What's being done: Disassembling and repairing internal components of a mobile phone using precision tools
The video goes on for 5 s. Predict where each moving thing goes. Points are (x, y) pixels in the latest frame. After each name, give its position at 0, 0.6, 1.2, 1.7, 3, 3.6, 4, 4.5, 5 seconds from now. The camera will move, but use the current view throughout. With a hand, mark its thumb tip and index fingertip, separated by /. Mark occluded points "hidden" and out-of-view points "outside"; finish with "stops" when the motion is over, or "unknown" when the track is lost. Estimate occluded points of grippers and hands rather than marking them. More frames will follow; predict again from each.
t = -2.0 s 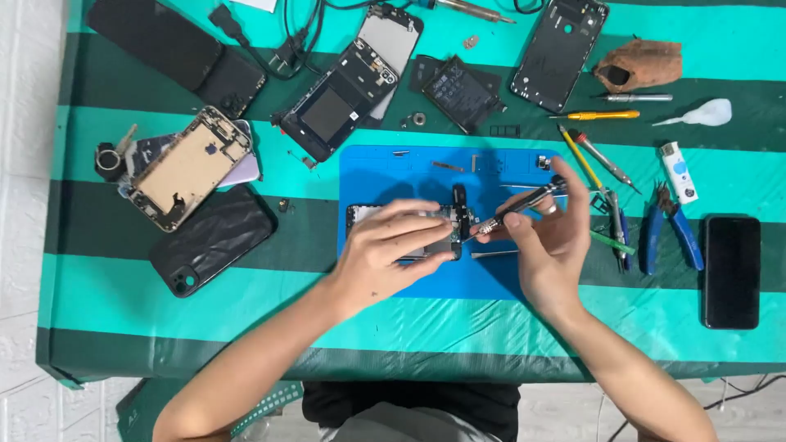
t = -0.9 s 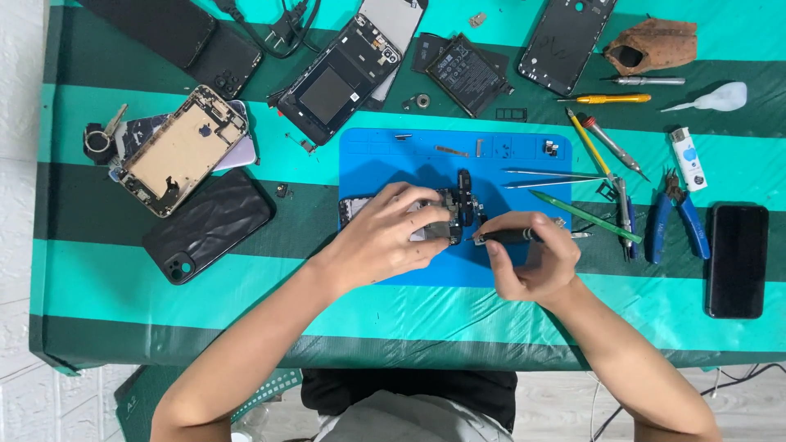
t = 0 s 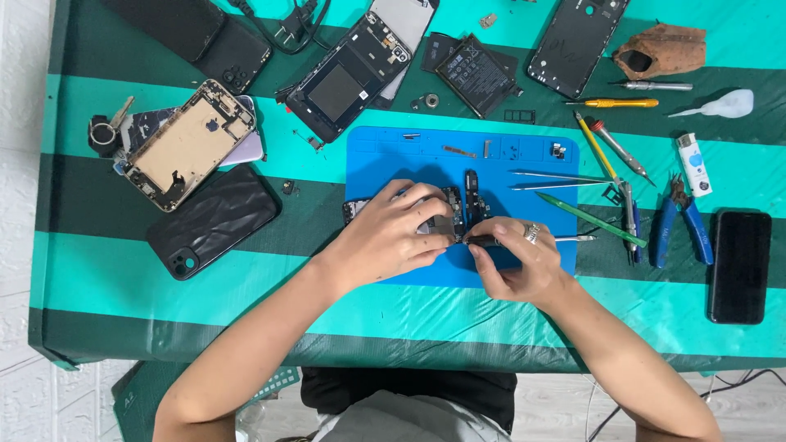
black and silver precision screwdriver: (494, 239) (482, 247) (478, 246) (476, 245) stops
right hand: (474, 245)/(489, 227) (472, 254)/(477, 251) (467, 246)/(465, 237) (465, 250)/(469, 235) (458, 251)/(463, 241) (466, 249)/(460, 238) (465, 253)/(458, 252) (460, 250)/(463, 242) (461, 251)/(460, 241)

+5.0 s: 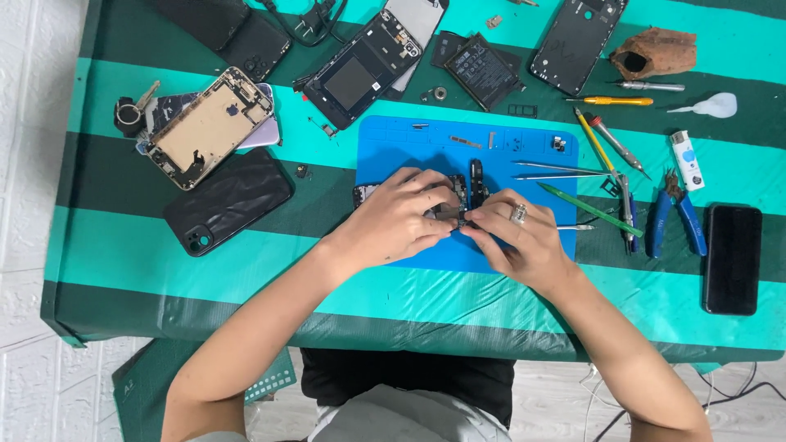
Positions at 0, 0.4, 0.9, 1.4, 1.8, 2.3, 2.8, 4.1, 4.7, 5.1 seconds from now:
black and silver precision screwdriver: (476, 221) (478, 223) (535, 187) (489, 162) (485, 160) (491, 168) (497, 194) (515, 207) (539, 188) (501, 216)
left hand: (447, 229)/(451, 231) (450, 229)/(452, 230) (436, 191)/(439, 188) (414, 150)/(421, 140) (413, 152)/(420, 146) (396, 141)/(422, 124) (427, 165)/(438, 159) (443, 197)/(439, 184) (429, 168)/(433, 152) (430, 202)/(443, 201)
right hand: (467, 228)/(467, 217) (465, 227)/(469, 217) (516, 190)/(549, 149) (476, 166)/(477, 153) (474, 167)/(472, 154) (482, 174)/(482, 158) (484, 202)/(491, 186) (520, 214)/(525, 204) (544, 191)/(544, 184) (483, 216)/(500, 214)

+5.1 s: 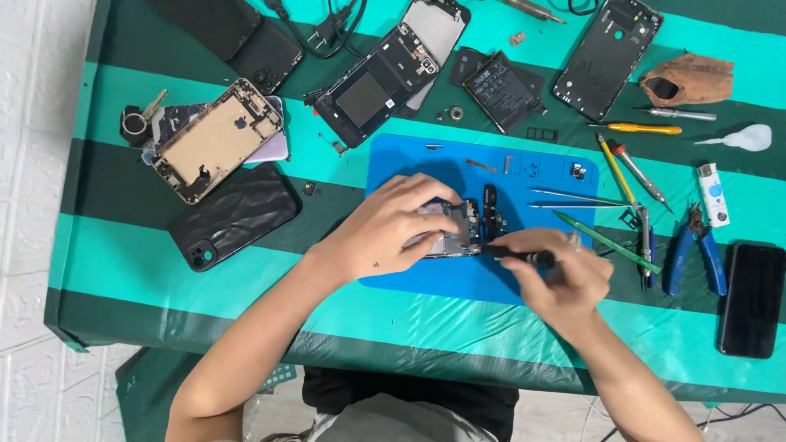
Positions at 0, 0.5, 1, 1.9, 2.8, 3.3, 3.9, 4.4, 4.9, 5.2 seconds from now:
black and silver precision screwdriver: (513, 254) (483, 260) (482, 260) (463, 257) (465, 260) (461, 266) stops
left hand: (440, 233)/(453, 234) (433, 264)/(438, 245) (434, 264)/(430, 263) (435, 265)/(430, 265) (433, 269)/(429, 265) (434, 270)/(430, 266) (434, 270)/(428, 265) stops
right hand: (495, 253)/(512, 252) (474, 258)/(481, 253) (473, 260)/(483, 254) (458, 259)/(445, 245) (444, 256)/(454, 244) (443, 263)/(441, 257) (451, 262)/(447, 255) (437, 272)/(447, 259) (444, 262)/(453, 256) (442, 264)/(448, 268)

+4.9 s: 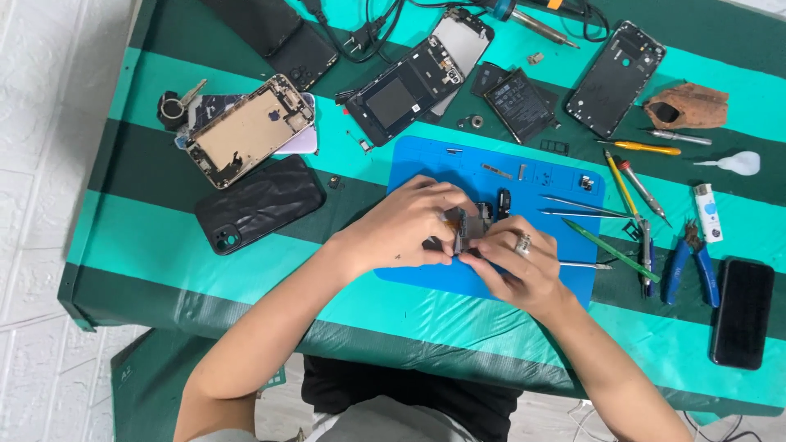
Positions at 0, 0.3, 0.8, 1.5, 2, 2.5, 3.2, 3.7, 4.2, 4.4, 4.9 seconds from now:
opened phone with exposed circuit board: (438, 230) (438, 229) (441, 231) (445, 230) (474, 230) (481, 243) (482, 244) (482, 242) stops
black and silver precision screwdriver: (481, 254) (480, 255) (480, 256) (561, 225) (544, 221) (557, 229) (564, 231) (562, 230) (561, 226) stops
left hand: (450, 265)/(447, 259) (450, 263)/(443, 255) (449, 266)/(440, 215) (444, 265)/(462, 201) (491, 244)/(486, 192) (477, 225)/(484, 207) (477, 228)/(485, 206) (477, 226)/(481, 207) (477, 226)/(480, 204) (479, 226)/(483, 204) (472, 218)/(485, 197)
right hand: (465, 254)/(476, 247) (464, 255)/(471, 258) (469, 257)/(468, 254) (548, 229)/(616, 188) (509, 232)/(508, 217) (524, 234)/(523, 213) (534, 231)/(529, 214) (522, 238)/(524, 212) (518, 233)/(523, 212) stops

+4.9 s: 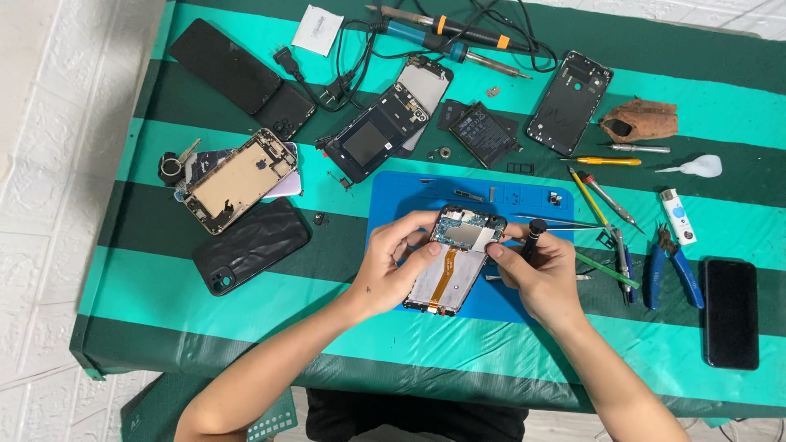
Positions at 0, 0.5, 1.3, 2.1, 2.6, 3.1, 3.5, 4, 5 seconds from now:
opened phone with exposed circuit board: (453, 260) (456, 254) (439, 253) (409, 234) (420, 266) (423, 261) (424, 261) (424, 259) (429, 255)
black and silver precision screwdriver: (532, 239) (529, 238) (561, 215) (533, 242) (551, 244) (550, 232) stops
small phone camera module: (554, 196) (554, 196) (554, 196) (554, 196) (554, 196) (554, 196) (553, 193) (556, 191) (482, 240)
left hand: (440, 241)/(450, 220) (441, 244)/(459, 219) (432, 228)/(450, 206) (434, 261)/(432, 206) (438, 295)/(457, 241) (446, 289)/(453, 235) (447, 286)/(456, 236) (446, 283)/(455, 232) (451, 277)/(460, 232)
right hand: (493, 252)/(495, 234) (492, 249)/(493, 233) (529, 219)/(524, 204) (528, 269)/(526, 246) (526, 273)/(528, 255) (552, 201)/(560, 182) (552, 200)/(555, 189) (561, 187)/(556, 187) (492, 245)/(478, 233)

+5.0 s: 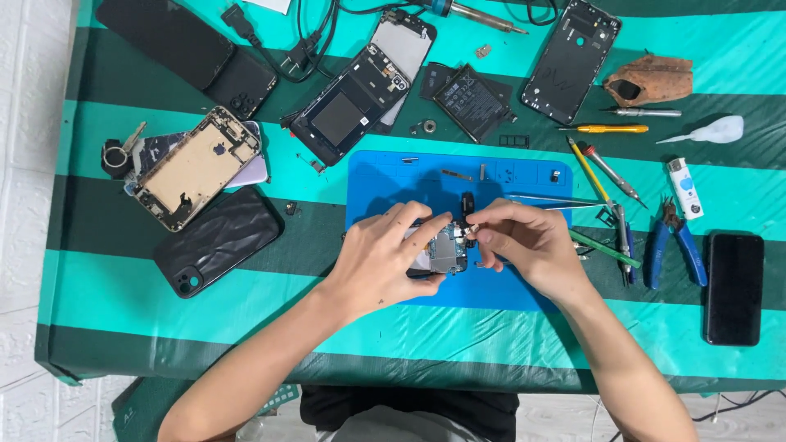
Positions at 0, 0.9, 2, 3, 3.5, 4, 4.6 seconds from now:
opened phone with exposed circuit board: (413, 248) (406, 248) (401, 260) (411, 246) stops
small phone camera module: (470, 228) (463, 228) (440, 237) hidden hidden hidden hidden
left hand: (437, 270)/(446, 222) (442, 270)/(445, 223) (430, 239)/(433, 237) (439, 245)/(438, 236) stops
right hand: (481, 234)/(465, 222) (471, 236)/(466, 226) (448, 241)/(446, 246) (455, 250)/(455, 256) (456, 251)/(456, 260) stops

